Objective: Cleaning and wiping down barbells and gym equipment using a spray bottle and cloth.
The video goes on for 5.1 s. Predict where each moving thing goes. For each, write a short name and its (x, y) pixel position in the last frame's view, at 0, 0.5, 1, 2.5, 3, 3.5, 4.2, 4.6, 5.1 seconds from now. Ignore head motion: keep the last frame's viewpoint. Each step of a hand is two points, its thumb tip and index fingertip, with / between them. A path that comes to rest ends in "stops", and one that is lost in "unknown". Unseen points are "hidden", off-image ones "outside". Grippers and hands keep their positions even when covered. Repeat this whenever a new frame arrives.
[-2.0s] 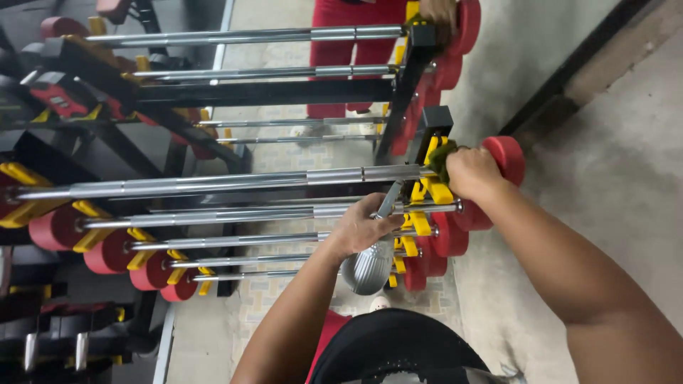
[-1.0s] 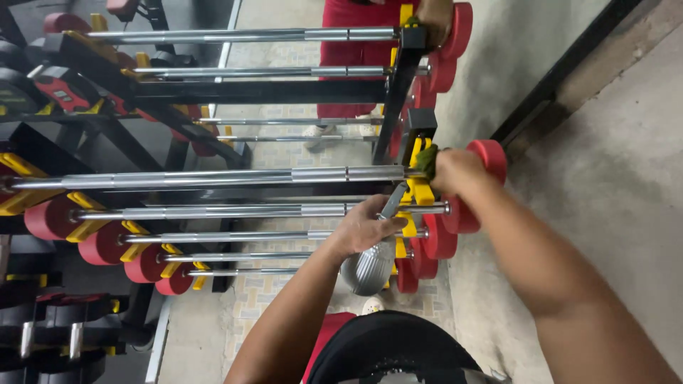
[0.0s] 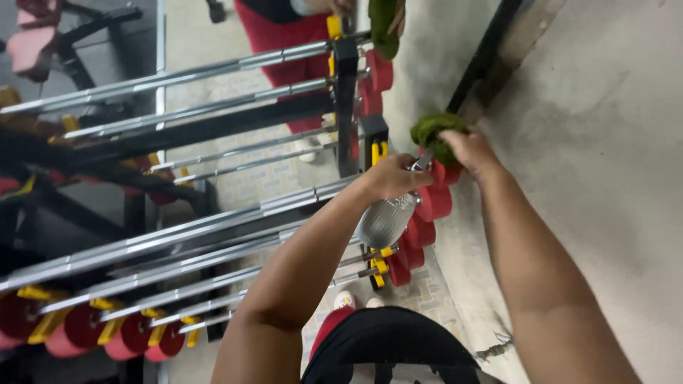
silver ribbed spray bottle: (388, 213) (398, 194) (359, 206) (433, 249) (439, 249) (440, 222) (439, 231) (428, 232) (395, 233)
green cleaning cloth: (439, 135) (473, 157) (433, 148) (438, 140) (434, 137) (456, 173) (455, 189) (489, 142) (440, 171)
left hand: (430, 181)/(418, 176) (439, 168)/(429, 163) (399, 167)/(390, 158) (448, 205)/(438, 203) (453, 204)/(444, 203) (454, 179)/(446, 173) (453, 187)/(445, 180) (443, 187)/(436, 179) (414, 190)/(418, 179)
right hand: (441, 132)/(439, 126) (487, 152)/(470, 144) (417, 175)/(421, 156) (443, 142)/(442, 120) (432, 136)/(424, 145) (460, 179)/(446, 178) (458, 159)/(439, 170) (480, 147)/(479, 137) (436, 207)/(428, 189)

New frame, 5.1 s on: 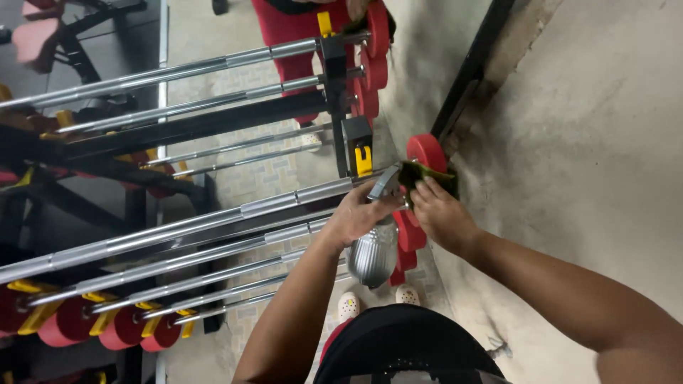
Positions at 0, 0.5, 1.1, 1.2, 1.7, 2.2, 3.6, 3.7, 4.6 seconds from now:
silver ribbed spray bottle: (374, 245) (376, 258) (403, 237) (403, 235) (401, 234) (392, 243) (386, 249) (384, 252) (361, 275)
green cleaning cloth: (429, 179) (423, 177) (459, 156) (457, 165) (436, 135) (404, 143) (407, 140) (404, 161) (409, 197)
left hand: (395, 202)/(400, 189) (404, 218)/(409, 213) (436, 196)/(429, 192) (434, 194)/(422, 188) (426, 189)/(418, 183) (416, 196)/(412, 190) (409, 204)/(408, 199) (407, 207)/(403, 200) (388, 232)/(390, 223)
right hand: (423, 217)/(416, 198) (425, 196)/(425, 193) (483, 148)/(454, 135) (480, 154)/(454, 141) (429, 177)/(433, 145) (408, 157)/(411, 134) (412, 156)/(417, 137) (410, 176)/(415, 165) (406, 215)/(405, 201)

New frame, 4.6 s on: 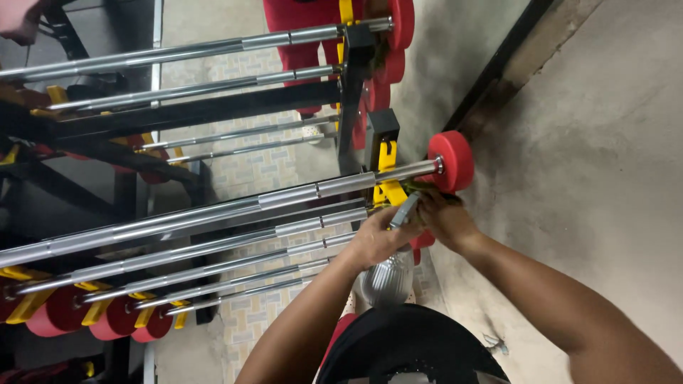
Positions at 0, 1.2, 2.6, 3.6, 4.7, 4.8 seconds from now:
silver ribbed spray bottle: (387, 271) (434, 274) (443, 260) (442, 266) (372, 270) (363, 273)
green cleaning cloth: (429, 193) (443, 201) (463, 208) (450, 214) (424, 223) (411, 221)
left hand: (418, 228)/(418, 219) (449, 236)/(436, 223) (454, 220)/(439, 216) (449, 226)/(433, 217) (397, 231)/(393, 227) (389, 235)/(386, 229)
right hand: (425, 211)/(424, 197) (442, 195)/(445, 179) (431, 173)/(421, 169) (441, 191)/(426, 193) (423, 240)/(425, 221) (408, 226)/(415, 205)

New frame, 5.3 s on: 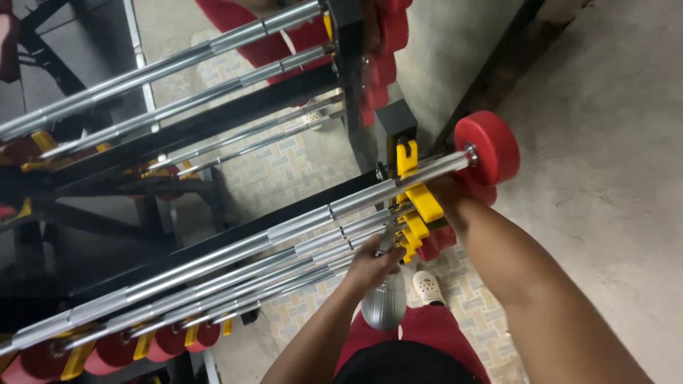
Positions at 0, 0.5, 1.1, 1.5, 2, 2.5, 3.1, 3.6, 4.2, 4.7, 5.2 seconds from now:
silver ribbed spray bottle: (383, 292) (415, 305) (424, 321) (424, 339) (401, 319) (370, 288) (284, 337) (279, 348) (264, 362) (276, 353) (251, 364)
green cleaning cloth: hidden hidden (425, 230) (347, 237) (381, 220) (370, 217) (278, 256) (293, 265) (251, 279) (228, 281) (237, 277)
left hand: (404, 251)/(397, 242) (428, 260)/(418, 250) (415, 275)/(405, 264) (404, 295)/(396, 293) (389, 278)/(381, 272) (375, 250)/(361, 247) (282, 296)/(275, 286) (277, 306)/(275, 298) (244, 325)/(247, 316) (249, 317)/(252, 310) (220, 334)/(223, 326)
right hand: (405, 194)/(404, 179) (436, 204)/(432, 178) (431, 235)/(414, 216) (343, 233)/(327, 224) (395, 216)/(379, 209) (385, 230)/(366, 207) (304, 261)/(275, 246) (313, 267)/(300, 248) (251, 268)/(249, 255) (229, 284)/(227, 265) (236, 269)/(235, 252)

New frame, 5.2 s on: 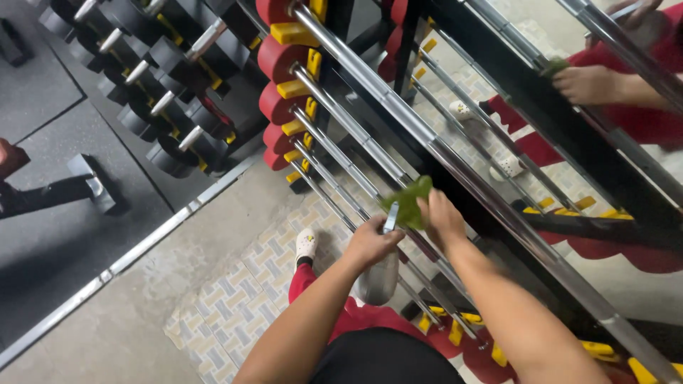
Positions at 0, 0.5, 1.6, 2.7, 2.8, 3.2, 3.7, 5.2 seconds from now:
silver ribbed spray bottle: (378, 270) (320, 216) (277, 176) (280, 170) (287, 164) (296, 166) (289, 156) (293, 143)
green cleaning cloth: (408, 203) (347, 148) (312, 91) (336, 123) (358, 141) (375, 111) (348, 79) (346, 70)
left hand: (401, 233)/(391, 224) (347, 182)/(344, 180) (302, 142)/(302, 140) (300, 132)/(299, 133) (308, 128)/(308, 126) (322, 129)/(323, 134) (309, 119)/(307, 117) (319, 109)/(313, 102)
right hand: (420, 201)/(431, 192) (351, 142)/(372, 138) (310, 97)/(324, 86) (345, 116)/(357, 120) (369, 136)/(377, 134) (357, 129)/(368, 104) (342, 106)/(354, 100) (335, 89)/(339, 65)

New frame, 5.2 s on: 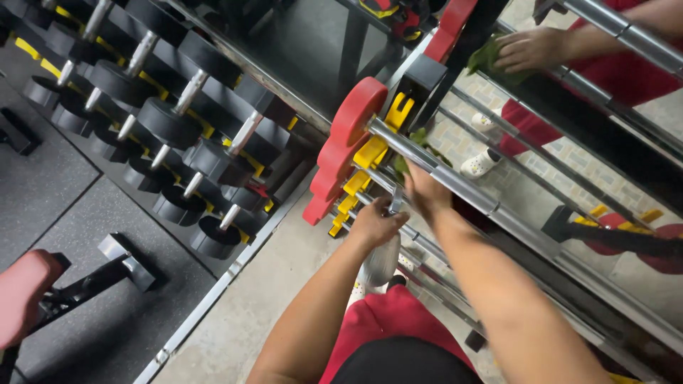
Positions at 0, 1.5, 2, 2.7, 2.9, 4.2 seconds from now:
silver ribbed spray bottle: (382, 252) (425, 298) (446, 303) (496, 333) (529, 361) outside
green cleaning cloth: (414, 155) (475, 198) (585, 289) (616, 307) outside outside
left hand: (408, 215)/(389, 199) (465, 268)/(450, 251) (496, 286)/(481, 267) (554, 321)/(533, 299) (593, 348)/(565, 320) outside/(629, 371)
right hand: (405, 176)/(406, 150) (458, 214)/(469, 192) (579, 301)/(584, 285) (614, 324)/(617, 312) outside (682, 380)/outside

